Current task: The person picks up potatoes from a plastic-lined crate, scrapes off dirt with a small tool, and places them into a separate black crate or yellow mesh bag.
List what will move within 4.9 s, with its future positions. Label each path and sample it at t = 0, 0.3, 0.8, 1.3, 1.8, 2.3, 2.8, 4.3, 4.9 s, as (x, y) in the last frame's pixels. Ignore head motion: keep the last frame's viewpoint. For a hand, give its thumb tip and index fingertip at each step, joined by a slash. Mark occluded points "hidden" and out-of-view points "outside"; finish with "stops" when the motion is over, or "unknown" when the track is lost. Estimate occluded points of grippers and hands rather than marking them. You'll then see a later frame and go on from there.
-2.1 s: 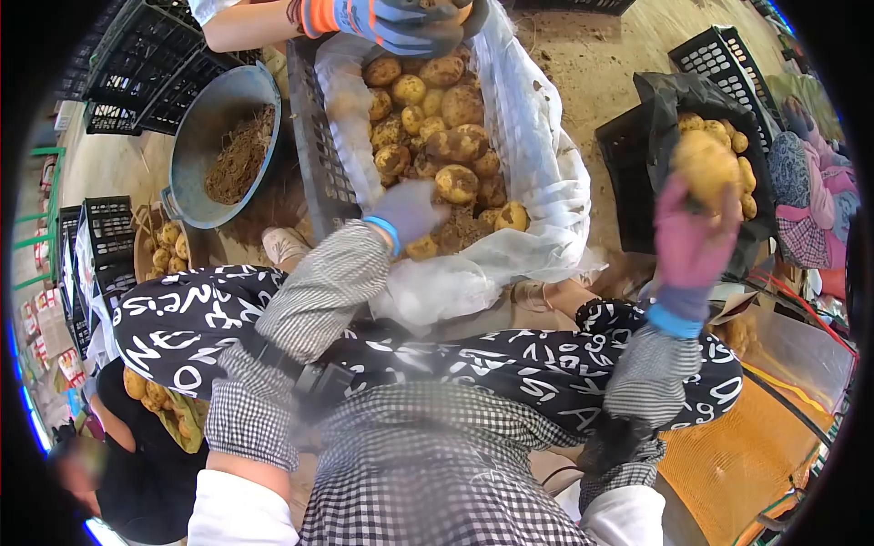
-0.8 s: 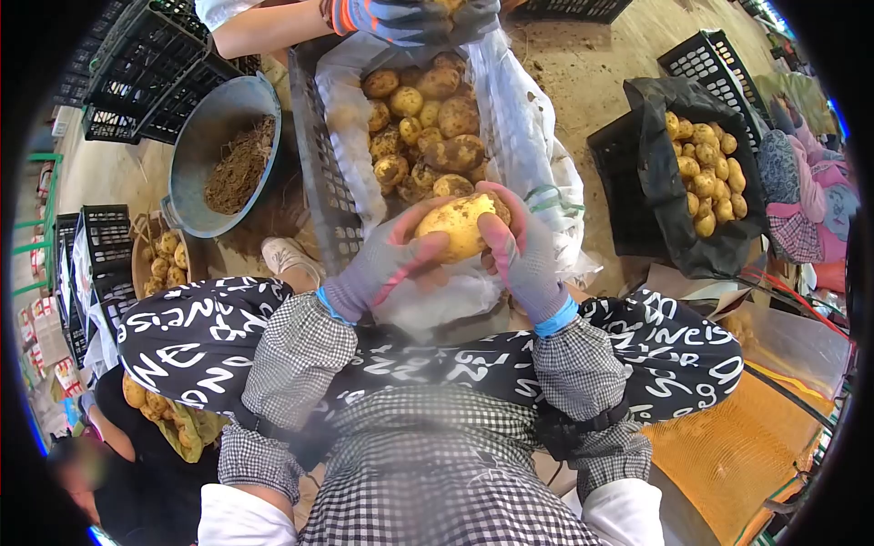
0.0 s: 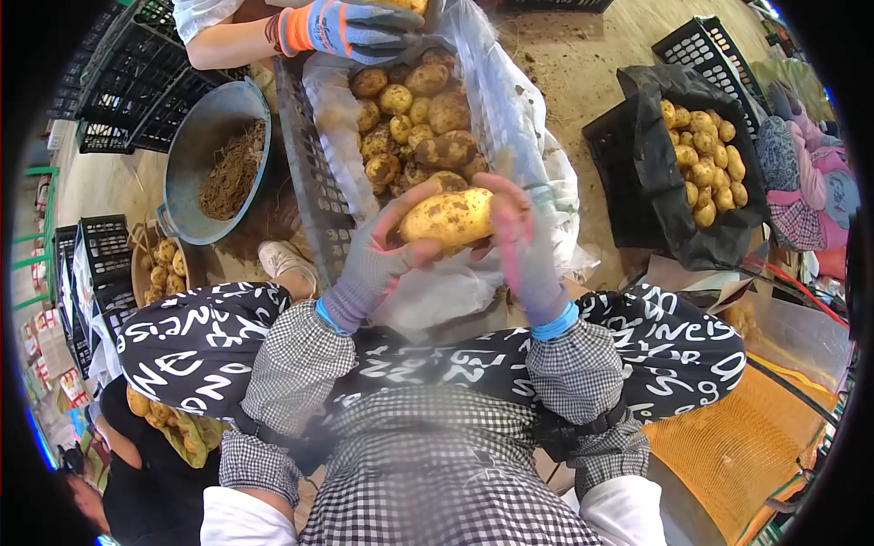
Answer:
long oval yellow potato: (448, 218) (452, 223) (442, 224) (436, 226) (438, 245) (444, 250) (442, 252) (462, 229) hidden
small scraper with green string: (516, 194) (504, 166) (521, 173) (473, 190) (464, 190) (456, 205) (466, 202) hidden (670, 204)
left hand: (436, 247)/(432, 192) (419, 220)/(433, 205) (409, 210)/(442, 219) (395, 200)/(430, 217) (419, 223)/(438, 233) (431, 234)/(437, 220) (448, 247)/(443, 225) (428, 211)/(438, 187) (424, 260)/(420, 246)
right hand: (509, 189)/(480, 185) (488, 206)/(482, 175) (513, 191)/(510, 159) (484, 212)/(476, 180) (459, 229)/(461, 220) (454, 243)/(448, 232) (469, 222)/(456, 226) (498, 198)/(457, 210) (693, 179)/(677, 154)

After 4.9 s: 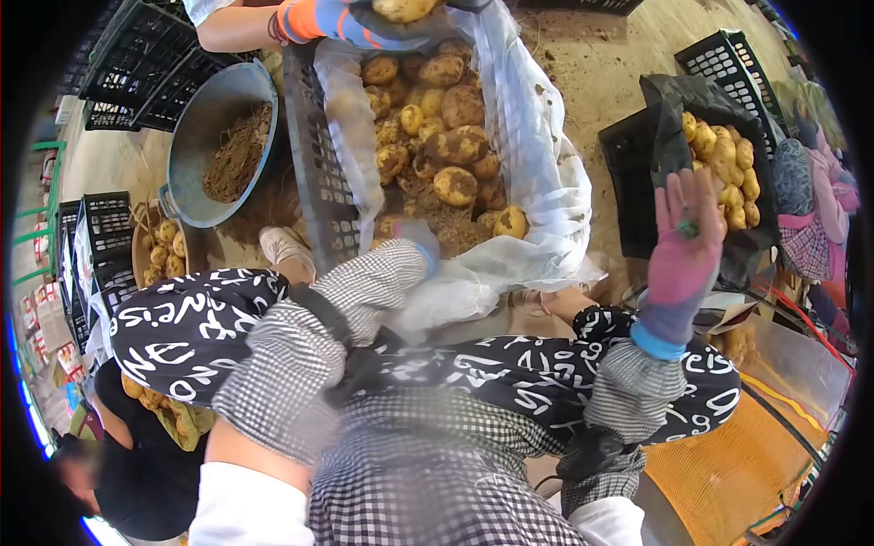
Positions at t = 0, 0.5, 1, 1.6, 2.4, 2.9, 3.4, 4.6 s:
round yellow potato with mud patches: hidden (425, 216) (456, 224) (447, 244) (453, 240) (460, 242) (454, 253) (462, 245)
small scraper with green string: (687, 225) (535, 213) (505, 201) (466, 189) (485, 195) (492, 195) hidden (497, 209)
left hand: (427, 258)/(424, 243) (433, 230)/(421, 208) (458, 253)/(437, 175) (431, 212)/(414, 198) (432, 222)/(466, 231) (473, 269)/(452, 212) (444, 230)/(440, 204) (464, 267)/(437, 197)
right hand: (714, 202)/(699, 173) (518, 223)/(522, 194) (450, 278)/(465, 184) (437, 281)/(449, 202) (452, 242)/(472, 198) (482, 229)/(484, 199) (494, 206)/(455, 221) (496, 221)/(465, 230)

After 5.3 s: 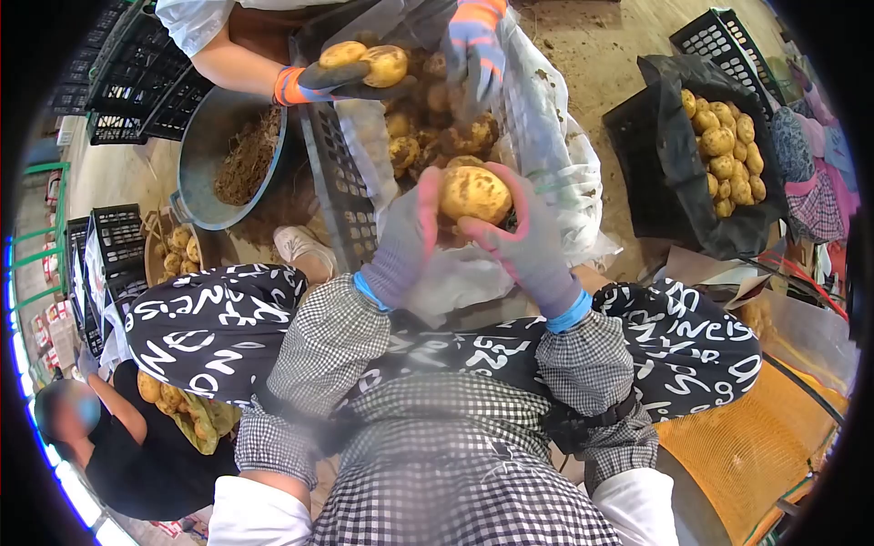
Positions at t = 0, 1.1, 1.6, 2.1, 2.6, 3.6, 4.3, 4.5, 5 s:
round yellow potato with mud patches: (474, 195) (495, 188) (482, 180) (727, 128) hidden hidden hidden hidden hidden
round yellow potato with mud spots: hidden hidden hidden hidden hidden (470, 192) (476, 209) stops
small scraper with green string: hidden hidden (544, 219) (715, 170) (639, 180) (505, 215) (502, 162) (501, 151) (481, 153)
left hand: (443, 179)/(461, 172) (480, 172)/(493, 157) (441, 144)/(489, 154) (465, 190)/(455, 180) (416, 224)/(411, 209) (453, 192)/(463, 165) (489, 243)/(472, 172) (483, 241)/(469, 167) (459, 223)/(459, 174)
right hand: (462, 225)/(493, 166) (507, 203)/(499, 164) (503, 218)/(519, 166) (744, 172)/(727, 131) (657, 164)/(640, 135) (476, 224)/(479, 161) (496, 197)/(493, 176) (513, 184)/(497, 169) (484, 213)/(461, 171)

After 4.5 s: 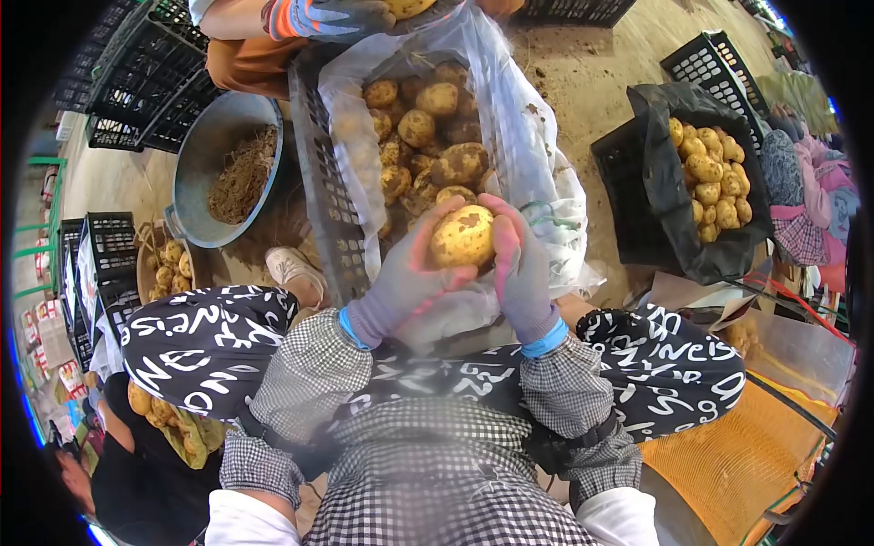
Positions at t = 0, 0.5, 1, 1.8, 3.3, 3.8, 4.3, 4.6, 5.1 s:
round yellow potato with mud spots: (463, 238) (466, 240) (453, 238) (454, 240) (459, 233) (439, 229) (438, 232) (438, 230) (441, 220)
small scraper with green string: (492, 188) (473, 193) (489, 240) (491, 197) (497, 241) (472, 215) (463, 222) (466, 220) (494, 224)
left hand: (473, 275)/(461, 202) (450, 258)/(451, 210) (431, 223)/(442, 193) (448, 228)/(459, 206) (463, 270)/(450, 190) (462, 261)/(441, 192) (459, 264)/(441, 192) (460, 258)/(441, 193) (459, 245)/(437, 186)
right hand: (502, 222)/(487, 205) (474, 252)/(453, 208) (453, 281)/(466, 201) (467, 274)/(471, 202) (465, 249)/(471, 198) (482, 246)/(481, 193) (473, 249)/(467, 210) (482, 248)/(475, 208) (511, 228)/(516, 192)

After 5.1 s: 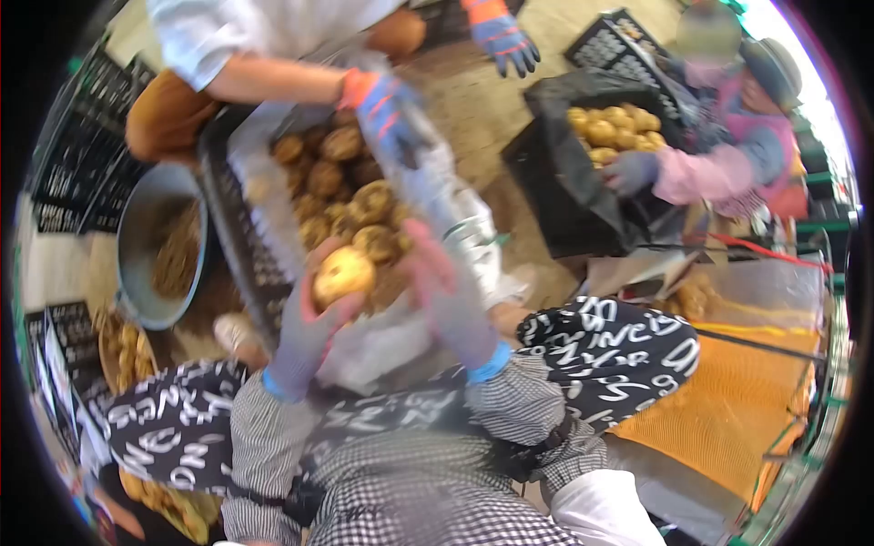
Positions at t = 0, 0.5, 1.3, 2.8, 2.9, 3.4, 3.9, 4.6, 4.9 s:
round yellow potato with mud spots: (343, 276) (369, 296) (438, 293) (606, 176) hidden hidden hidden hidden hidden
plump muddy yellow potato: (376, 244) (376, 244) (376, 244) (376, 244) (376, 244) (376, 244) (378, 239) (365, 271) (367, 272)
small scraper with green string: (393, 267) (419, 264) hidden hidden hidden (635, 128) (486, 202) (391, 231) (391, 235)
left hand: (361, 296)/(336, 242) (336, 283)/(340, 252) (422, 261)/(446, 262) (359, 267)/(354, 246) (340, 308)/(325, 287) (345, 261)/(344, 245) (391, 258)/(378, 225) (391, 310)/(341, 223) (345, 273)/(347, 236)
right hand: (409, 267)/(410, 231) (375, 311)/(372, 265) (647, 191)/(663, 191) (600, 181)/(612, 175) (595, 174)/(593, 173) (628, 158)/(618, 136) (492, 233)/(488, 207) (396, 287)/(382, 236) (396, 278)/(382, 236)

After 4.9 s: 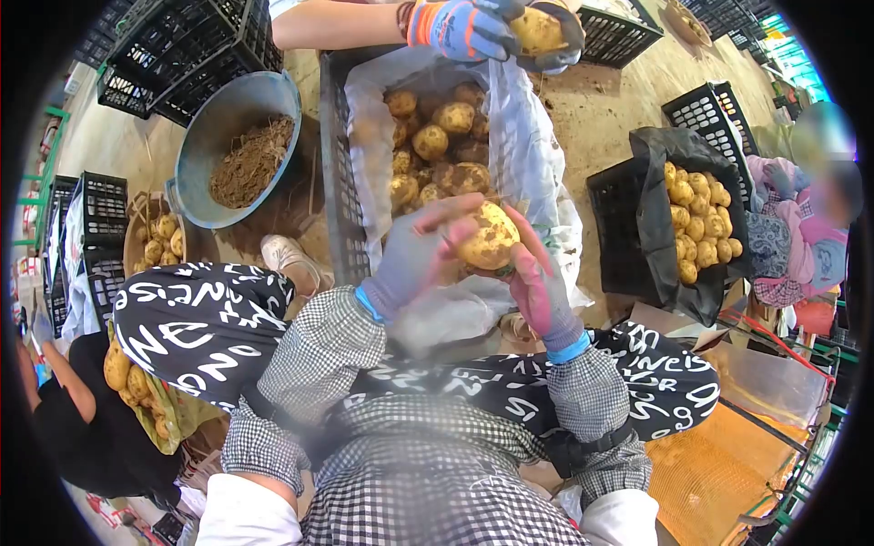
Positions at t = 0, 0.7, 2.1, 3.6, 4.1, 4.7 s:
plump muddy yellow potato: (486, 236) (480, 250) (468, 244) (544, 224) (785, 297) hidden
small scraper with green string: (520, 212) hidden (498, 235) hidden (763, 327) hidden
left hand: (474, 229)/(476, 198) (466, 219)/(470, 208) (443, 211)/(472, 220) (447, 201)/(454, 194) (455, 272)/(469, 252) (451, 270)/(459, 261)
right hand: (520, 250)/(505, 211) (489, 260)/(501, 221) (502, 257)/(499, 223) (548, 247)/(548, 210) (783, 322)/(785, 303) (756, 288)/(759, 272)

